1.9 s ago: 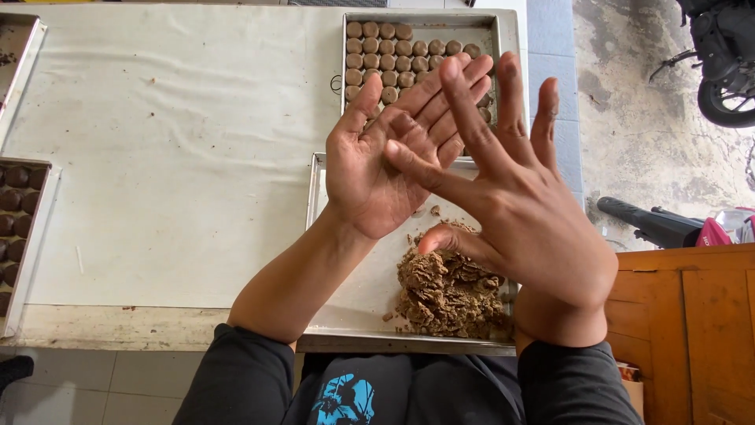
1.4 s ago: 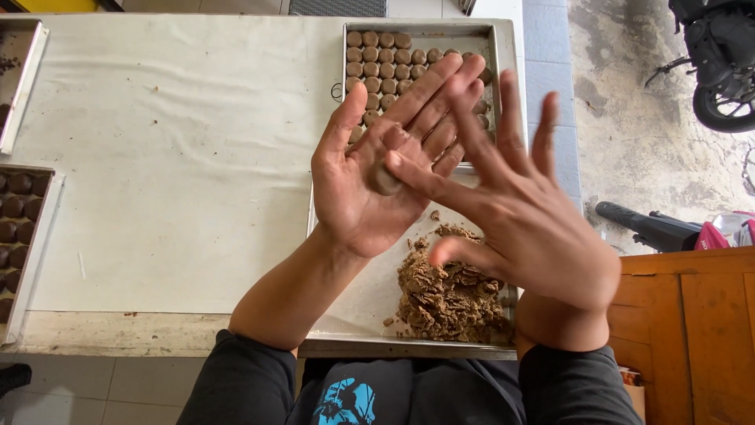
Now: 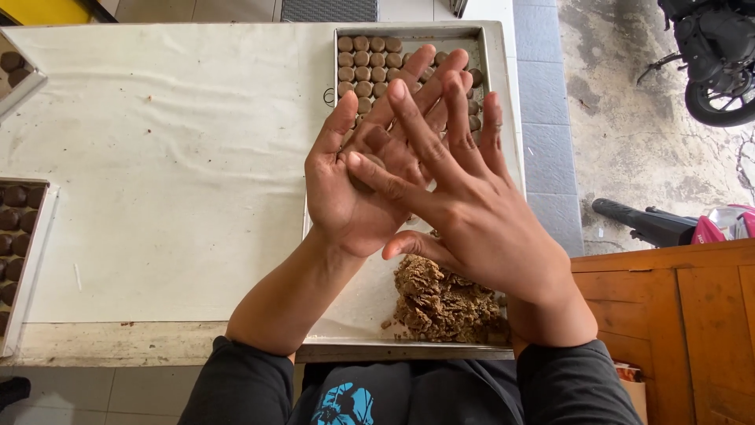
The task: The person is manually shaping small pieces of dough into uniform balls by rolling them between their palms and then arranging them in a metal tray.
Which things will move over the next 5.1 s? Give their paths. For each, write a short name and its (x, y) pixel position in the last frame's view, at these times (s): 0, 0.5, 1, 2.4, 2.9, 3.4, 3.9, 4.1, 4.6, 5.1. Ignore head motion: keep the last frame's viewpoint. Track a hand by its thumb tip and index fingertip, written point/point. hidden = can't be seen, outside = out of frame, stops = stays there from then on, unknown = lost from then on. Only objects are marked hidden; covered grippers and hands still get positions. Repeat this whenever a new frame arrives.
small brown dough ball: (366, 172) (370, 167) (373, 178) (412, 38) (412, 49) stops
small brown dough ball: hidden hidden hidden hidden hidden (472, 196) (465, 163) (466, 162) (461, 176) (527, 151)
left hand: (349, 92)/(425, 49) (345, 87)/(429, 51) (352, 88)/(437, 54) (426, 220)/(433, 202) (406, 216)/(425, 214) (481, 229)/(464, 123) (469, 211)/(470, 142) (465, 199)/(469, 144) (455, 189)/(461, 157) (464, 209)/(470, 192)
right hand: (383, 258)/(353, 153) (382, 267)/(355, 160) (391, 247)/(369, 148) (414, 39)/(415, 30) (411, 31)/(411, 9) (459, 208)/(456, 154) (458, 194)/(459, 181) (457, 182)/(459, 170) (471, 173)/(476, 163) (491, 148)/(509, 142)

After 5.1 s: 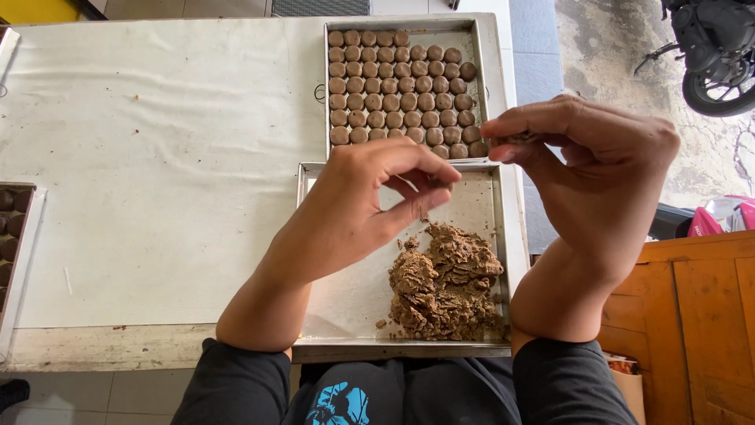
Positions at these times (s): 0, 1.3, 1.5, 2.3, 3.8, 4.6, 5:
small brown dough ball: (514, 138) (447, 138) (486, 114) (394, 188) hidden hidden hidden
left hand: (451, 198)/(457, 181) (436, 144)/(432, 132) (445, 161)/(440, 149) (360, 106)/(415, 51) (365, 93)/(454, 74) (384, 101)/(462, 75) (411, 206)/(466, 126)
right hand: (478, 135)/(495, 129) (449, 132)/(454, 124) (495, 120)/(489, 95) (405, 189)/(391, 173) (393, 200)/(365, 198) (387, 219)/(358, 173) (361, 220)/(363, 170)

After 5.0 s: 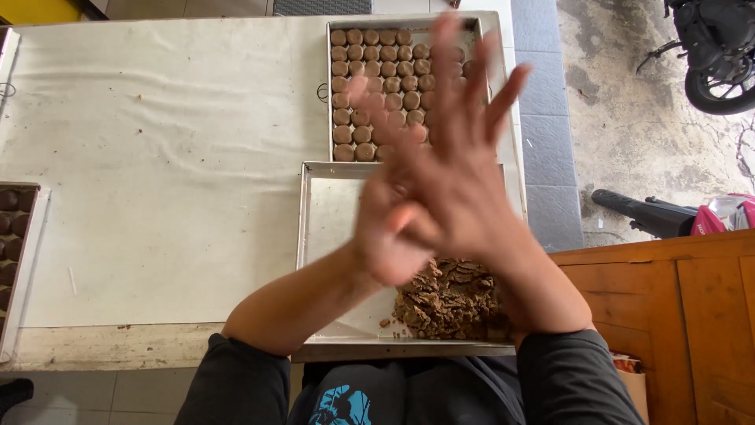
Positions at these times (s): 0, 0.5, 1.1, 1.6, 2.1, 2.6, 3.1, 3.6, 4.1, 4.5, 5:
left hand: (417, 209)/(471, 129) (404, 210)/(451, 124) (437, 170)/(469, 120) (407, 137)/(483, 133) (368, 121)/(458, 102) (411, 140)/(506, 146) (441, 158)/(492, 115) (384, 99)/(466, 89) (378, 93)/(465, 81) (383, 94)/(472, 84) (386, 93)/(468, 79)
right hand: (366, 223)/(368, 173) (356, 343)/(303, 212) (384, 299)/(338, 139) (347, 399)/(273, 294) (381, 305)/(340, 156) (354, 386)/(288, 266) (368, 305)/(334, 159) (466, 261)/(415, 157) (476, 261)/(430, 160) (460, 263)/(426, 155) (436, 271)/(419, 174)

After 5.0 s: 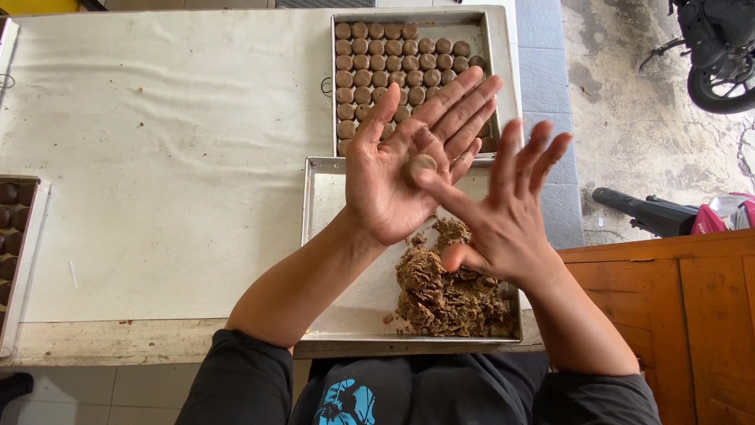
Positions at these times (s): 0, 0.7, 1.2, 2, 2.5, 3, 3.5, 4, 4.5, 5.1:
small brown dough ball: (422, 168) (416, 192) (390, 171) (387, 166) (398, 172) (497, 157) (454, 21) (425, 28) stops
left hand: (395, 86)/(478, 73) (363, 85)/(455, 51) (370, 81)/(453, 44) (360, 78)/(448, 40) (377, 86)/(461, 52) (296, 104)/(348, 37) (392, 185)/(393, 158) (371, 165)/(373, 137) (320, 141)/(309, 111) (328, 138)/(321, 109)
right hand: (443, 268)/(427, 170) (406, 179)/(405, 176) (398, 255)/(361, 155) (404, 238)/(378, 147) (422, 175)/(380, 131) (497, 158)/(505, 143) (458, 20)/(458, 13) (426, 24)/(430, 24) (371, 216)/(349, 204) (397, 225)/(388, 220)

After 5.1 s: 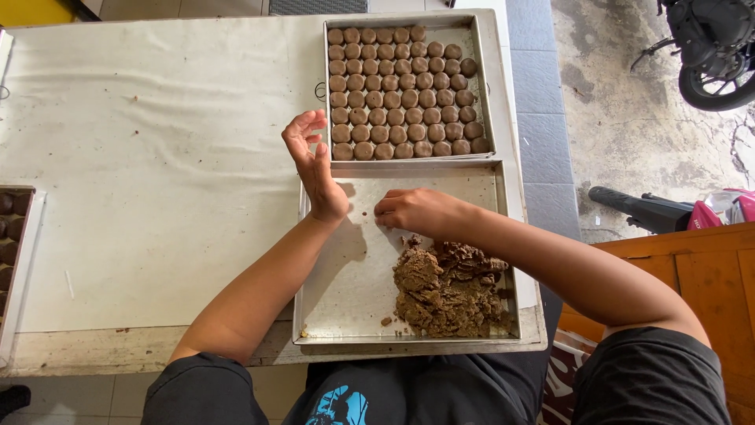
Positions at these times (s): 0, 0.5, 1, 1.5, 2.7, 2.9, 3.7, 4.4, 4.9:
palm-sized lump of brown dough: hidden hidden hidden hidden (435, 204) (450, 211) (458, 216) (458, 218) (470, 207)
left hand: (321, 144)/(313, 116) (326, 144)/(321, 116) (333, 146)/(330, 118) (339, 148)/(338, 121) (347, 151)/(345, 125) (347, 149)/(346, 124) (346, 149)/(351, 126) stops
right hand: (393, 229)/(384, 224) (443, 221)/(423, 223) (448, 249)/(443, 236) (457, 284)/(433, 239) (429, 195)/(412, 204) (441, 183)/(421, 200) (468, 190)/(439, 203) (457, 192)/(422, 192) (469, 178)/(447, 178)

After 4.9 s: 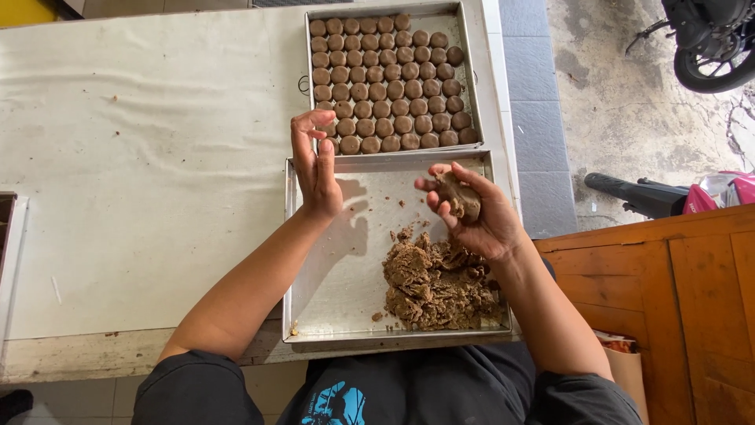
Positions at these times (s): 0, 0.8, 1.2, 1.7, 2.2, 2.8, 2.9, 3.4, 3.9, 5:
palm-sized lump of brown dough: (457, 197) (429, 182) (397, 201) (352, 238) (431, 229) (428, 233) (428, 236) (428, 179) (437, 191) (437, 193)
left hand: (324, 141)/(331, 118) (316, 138)/(320, 116) (317, 138)/(322, 115) (310, 137)/(309, 113) (315, 139)/(316, 116) (326, 142)/(324, 121) (337, 146)/(336, 125) (349, 169)/(352, 147) (339, 157)/(345, 135) (344, 155)/(348, 137)
right hand: (455, 168)/(433, 168) (428, 198)/(421, 163) (395, 210)/(397, 187) (376, 226)/(349, 241) (446, 238)/(418, 235) (433, 240)/(415, 229) (430, 236)/(417, 224) (443, 160)/(400, 159) (424, 189)/(412, 181) (440, 157)/(417, 171)

